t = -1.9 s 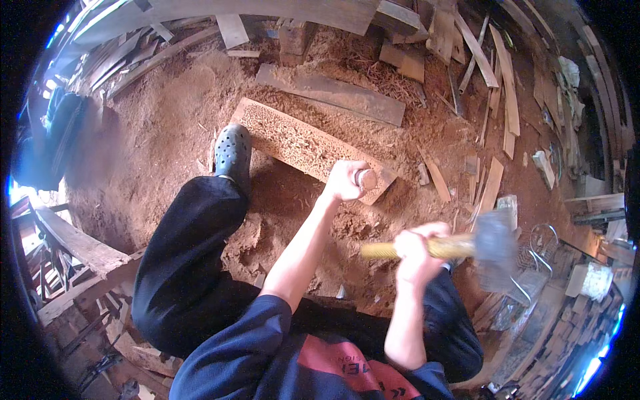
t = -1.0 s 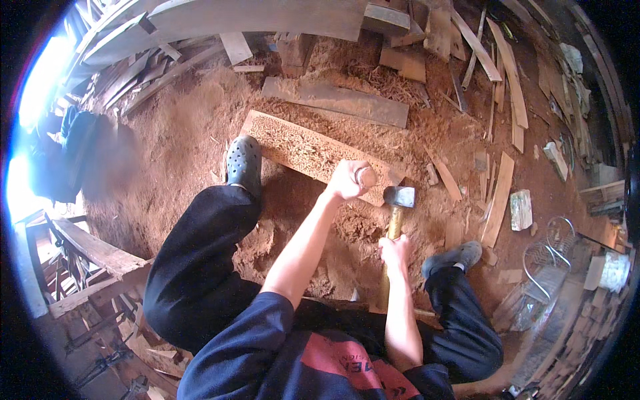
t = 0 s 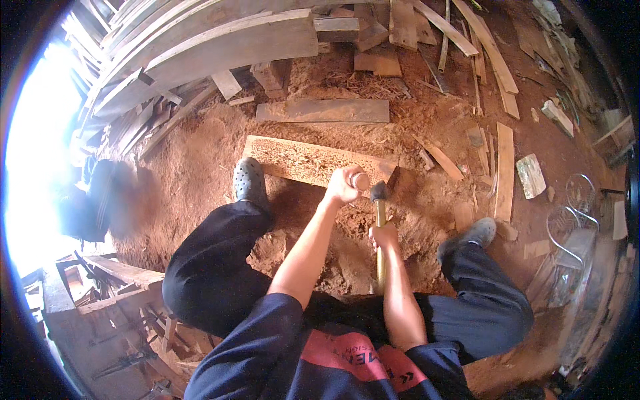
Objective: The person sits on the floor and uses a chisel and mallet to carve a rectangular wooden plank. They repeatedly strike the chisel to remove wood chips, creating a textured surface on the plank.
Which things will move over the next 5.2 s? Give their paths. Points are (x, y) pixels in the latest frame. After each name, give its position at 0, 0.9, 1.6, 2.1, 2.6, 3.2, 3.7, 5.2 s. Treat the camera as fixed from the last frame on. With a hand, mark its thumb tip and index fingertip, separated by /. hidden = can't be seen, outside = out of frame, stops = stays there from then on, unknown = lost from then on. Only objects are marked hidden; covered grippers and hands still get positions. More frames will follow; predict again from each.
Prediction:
hammer with yellow handle: (381, 218) (383, 221) (383, 221) (485, 207) (457, 208) (449, 223) (402, 215) (385, 219)
wood-handled chisel: (359, 181) (334, 154) (357, 158) (379, 172) (377, 169) (386, 173) (366, 163) (331, 158)
left hand: (362, 187)/(361, 179) (355, 159)/(346, 154) (372, 168)/(364, 161) (385, 178)/(382, 169) (383, 176)/(381, 166) (391, 178)/(390, 169) (372, 168)/(369, 161) (351, 164)/(343, 156)
right hand: (373, 227)/(375, 231) (377, 233)/(376, 238) (368, 226)/(375, 235) (442, 205)/(453, 206) (421, 219)/(432, 215) (411, 207)/(420, 213) (387, 231)/(389, 238) (379, 229)/(378, 236)

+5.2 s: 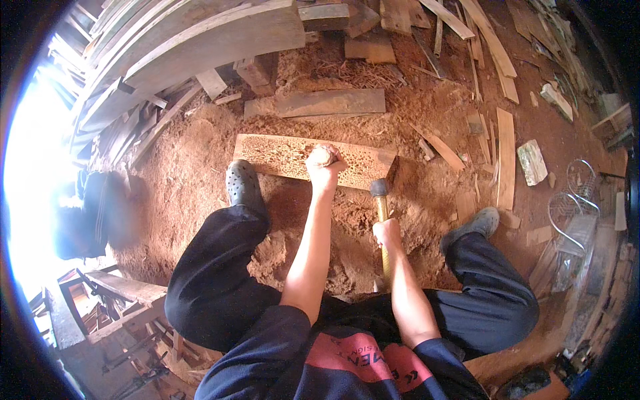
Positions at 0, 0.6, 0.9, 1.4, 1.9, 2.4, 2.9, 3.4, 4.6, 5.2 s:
hammer with yellow handle: (383, 213) (382, 215) (383, 214) (387, 214) (530, 243) (441, 216) (481, 219) (399, 213) (385, 217) (384, 218)
wood-handled chisel: (324, 157) (328, 158) (341, 161) (367, 169) (379, 170) (370, 166) (366, 168) (366, 166) (367, 172) (326, 139)
left hand: (345, 162)/(336, 154) (347, 166)/(342, 159) (353, 169)/(350, 161) (375, 176)/(368, 170) (385, 173)/(377, 165) (375, 168)/(370, 159) (372, 174)/(368, 163) (373, 170)/(369, 163) (371, 178)/(370, 170) (352, 141)/(340, 136)
right hand: (377, 224)/(377, 231) (377, 225)/(377, 233) (378, 226)/(377, 233) (376, 227)/(379, 229) (498, 231)/(505, 234) (407, 224)/(415, 227) (433, 218)/(447, 222) (387, 228)/(390, 231) (381, 232)/(381, 237) (379, 234)/(380, 239)

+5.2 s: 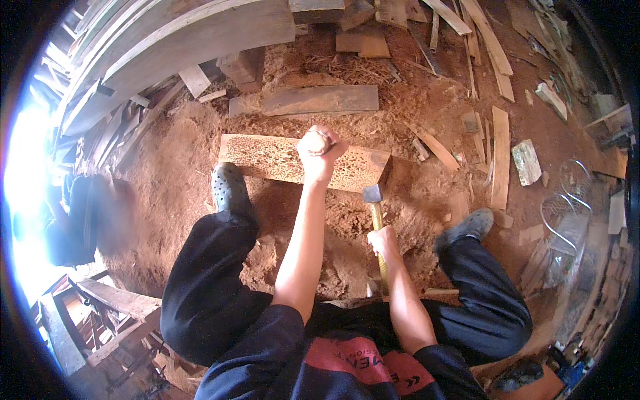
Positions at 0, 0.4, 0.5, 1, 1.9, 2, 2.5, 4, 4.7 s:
hammer with yellow handle: (377, 220) (377, 221) (377, 221) (377, 221) (530, 258) (491, 259) (421, 204) (385, 224) (385, 222)
wood-handled chisel: (318, 143) (331, 152) (329, 154) (323, 147) (368, 155) (372, 156) (373, 157) (375, 174) (296, 142)
left hand: (347, 145)/(334, 139) (354, 159)/(345, 154) (350, 159)/(342, 153) (347, 152)/(337, 145) (374, 164)/(368, 154) (378, 165)/(373, 155) (382, 165)/(376, 155) (377, 176)/(372, 165) (318, 142)/(307, 136)
right hand: (372, 236)/(373, 241) (372, 236)/(372, 242) (371, 234)/(373, 242) (372, 236)/(373, 242) (475, 236)/(492, 240) (441, 223)/(454, 227) (389, 204)/(393, 203) (381, 238)/(382, 246) (380, 238)/(381, 243)

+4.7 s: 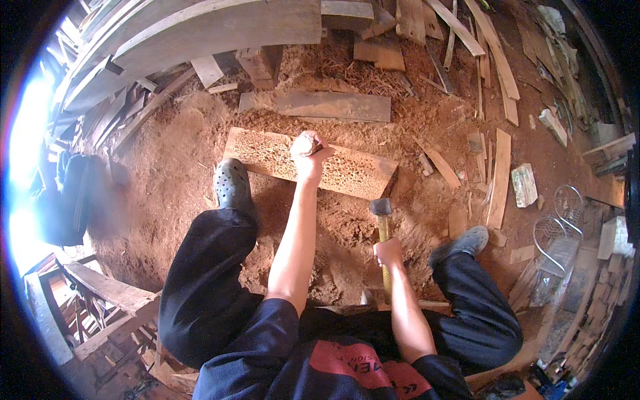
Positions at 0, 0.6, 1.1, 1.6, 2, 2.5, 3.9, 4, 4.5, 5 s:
hammer with yellow handle: (384, 232) (383, 234) (383, 235) (384, 234) (398, 225) (437, 228) (380, 231) (381, 222) (387, 215) (372, 226)
wood-handled chisel: (308, 146) (310, 145) (308, 146) (323, 150) (346, 153) (355, 155) (301, 143) (298, 145) (303, 142) (313, 162)
left hand: (330, 148)/(320, 141) (332, 151)/(321, 141) (332, 152)/(321, 142) (343, 156)/(336, 149) (356, 160)/(348, 149) (360, 157)/(356, 149) (322, 151)/(310, 142) (320, 151)/(310, 143) (325, 151)/(315, 142) (332, 170)/(323, 160)
right hand: (378, 248)/(379, 253) (378, 248)/(378, 253) (378, 248)/(377, 254) (376, 248)/(377, 254) (387, 244)/(391, 243) (400, 211)/(411, 210) (377, 248)/(380, 249) (379, 240)/(383, 239) (383, 234)/(386, 235) (374, 243)/(379, 241)

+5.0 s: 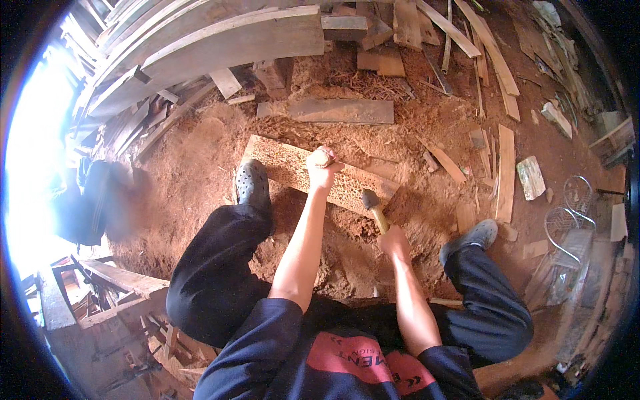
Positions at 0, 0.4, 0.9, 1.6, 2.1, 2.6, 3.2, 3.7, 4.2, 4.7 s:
wood-handled chisel: (322, 158) (307, 160) (341, 167) (299, 162) (345, 160) (338, 169) (335, 170) (342, 173) (338, 171) (344, 171)
left hand: (340, 165)/(331, 155) (329, 163)/(318, 157) (355, 174)/(348, 167) (321, 163)/(309, 160) (367, 174)/(359, 165) (358, 178)/(352, 172) (353, 180)/(346, 174) (358, 184)/(351, 177) stops
right hand: (383, 237)/(389, 236) (383, 238)/(387, 238) (377, 239)/(386, 240) (375, 223)/(385, 229) stops

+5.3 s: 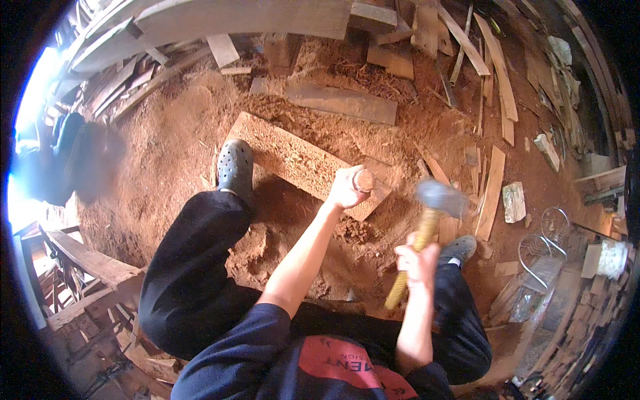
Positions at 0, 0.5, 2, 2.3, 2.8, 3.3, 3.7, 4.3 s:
hammer with yellow handle: (427, 230) (402, 203) (374, 237) (372, 242) (369, 241) stops
wood-handled chisel: (362, 181) (359, 182) (304, 158) (313, 161) (372, 197) (339, 157) stops
left hand: (369, 190)/(363, 182) (370, 193)/(366, 180) (319, 164)/(314, 157) (328, 167)/(321, 159) (374, 204)/(373, 194) (358, 169)/(353, 160) stops
right hand: (400, 248)/(410, 243) (394, 229)/(403, 231) (371, 256)/(372, 256) (367, 257)/(370, 260) stops

